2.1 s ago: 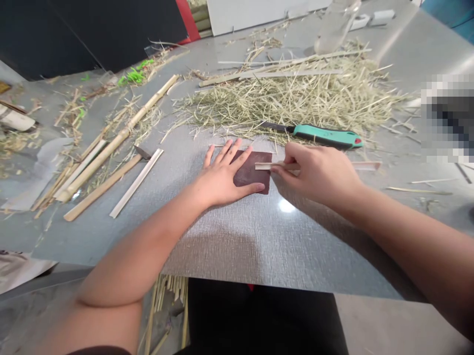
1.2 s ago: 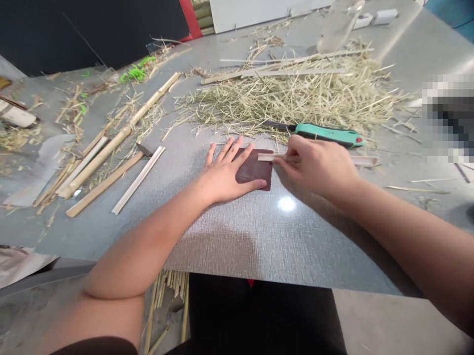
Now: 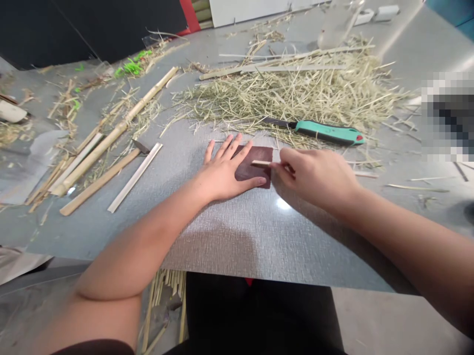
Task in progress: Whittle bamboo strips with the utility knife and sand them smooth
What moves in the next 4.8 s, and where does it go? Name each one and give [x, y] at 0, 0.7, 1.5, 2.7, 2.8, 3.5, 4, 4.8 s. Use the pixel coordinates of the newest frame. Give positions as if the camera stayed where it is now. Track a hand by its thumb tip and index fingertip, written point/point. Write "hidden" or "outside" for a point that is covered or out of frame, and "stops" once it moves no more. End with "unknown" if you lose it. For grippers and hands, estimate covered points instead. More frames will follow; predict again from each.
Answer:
thin flat bamboo strip: [263, 164] [270, 153] [267, 152] [274, 147] [269, 151] [268, 152] [265, 158] [263, 161]
right hand: [281, 159]/[290, 164] [282, 159]/[289, 156] [282, 158]/[290, 163] [288, 153]/[291, 150] [287, 155]/[290, 151] [281, 155]/[291, 159] [280, 156]/[287, 163] [280, 157]/[288, 164]

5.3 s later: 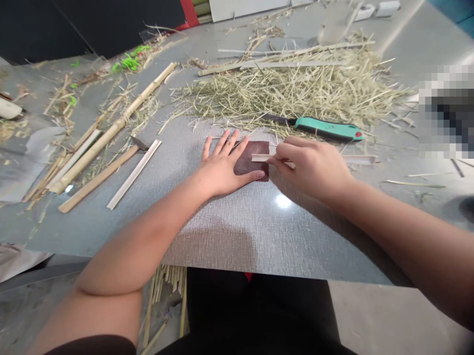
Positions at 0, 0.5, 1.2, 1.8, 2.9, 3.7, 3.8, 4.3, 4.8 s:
thin flat bamboo strip: [262, 158] [262, 157] [267, 153] [270, 154] [264, 163] [262, 167] [268, 155] [264, 162] [259, 181]
dark brown sandpaper sheet: [251, 162] [250, 165] [251, 169] [251, 168] [251, 171] [252, 173] [252, 171] [251, 172] [246, 187]
left hand: [264, 172]/[248, 136] [262, 181]/[251, 139] [262, 188]/[253, 143] [263, 188]/[253, 143] [264, 192]/[256, 146] [268, 191]/[253, 146] [268, 191]/[253, 146] [268, 191]/[251, 143] [254, 215]/[254, 154]
right hand: [280, 153]/[286, 162] [278, 157]/[286, 164] [281, 155]/[291, 161] [277, 158]/[291, 158] [276, 162]/[288, 167] [276, 164]/[290, 170] [279, 161]/[291, 167] [277, 163]/[288, 168] [268, 173]/[282, 176]

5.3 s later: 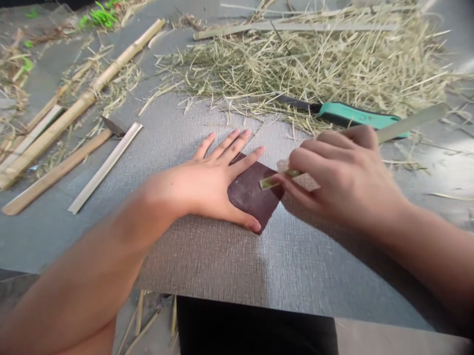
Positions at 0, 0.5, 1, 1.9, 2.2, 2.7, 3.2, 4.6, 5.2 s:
thin flat bamboo strip: [271, 181] [272, 175] [269, 180] [268, 185] [265, 188] [273, 169] [288, 153] [272, 161] [273, 157]
dark brown sandpaper sheet: [254, 191] [255, 190] [243, 188] [251, 193] [253, 188] [254, 183] [253, 182] [248, 175] [249, 175]
left hand: [263, 231]/[262, 148] [262, 229]/[264, 147] [243, 163]/[240, 139] [263, 217]/[270, 147] [266, 214]/[271, 154] [265, 207]/[268, 152] [265, 207]/[266, 149] [258, 195]/[256, 143] [259, 195]/[257, 143]
right hand: [282, 169]/[301, 173] [279, 175]/[304, 178] [276, 181]/[301, 184] [277, 180]/[297, 181] [274, 183]/[298, 186] [287, 174]/[305, 179] [297, 165]/[310, 163] [286, 166]/[289, 171] [287, 162]/[296, 166]

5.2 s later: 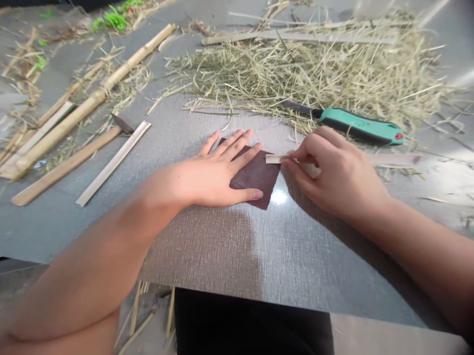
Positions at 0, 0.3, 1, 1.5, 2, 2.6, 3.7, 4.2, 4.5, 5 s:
thin flat bamboo strip: [276, 159] [273, 164] [273, 167] [271, 169] [270, 171] [267, 174] [268, 174] [272, 167] [271, 168] [275, 161]
right hand: [288, 164]/[297, 167] [288, 167]/[296, 175] [288, 168]/[297, 174] [288, 169]/[290, 168] [286, 171]/[292, 173] [282, 173]/[286, 170] [286, 171]/[289, 178] [289, 168]/[296, 177] [288, 168]/[293, 171] [287, 169]/[297, 170]

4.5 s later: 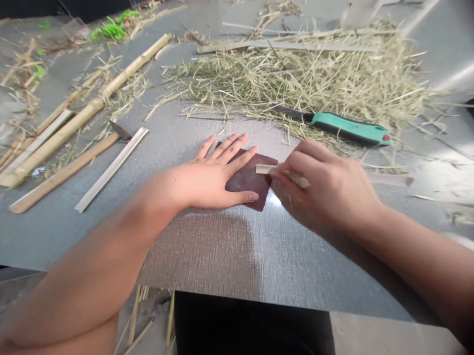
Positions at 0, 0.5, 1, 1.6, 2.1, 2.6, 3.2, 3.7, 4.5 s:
thin flat bamboo strip: [266, 170] [270, 163] [271, 164] [277, 162] [276, 167] [270, 165] [273, 160] [270, 166] [268, 171]
right hand: [282, 169]/[288, 172] [282, 170]/[292, 172] [283, 170]/[291, 177] [294, 162]/[298, 169] [290, 163]/[298, 173] [282, 170]/[291, 173] [285, 165]/[295, 169] [288, 171]/[297, 177] [287, 171]/[295, 178]

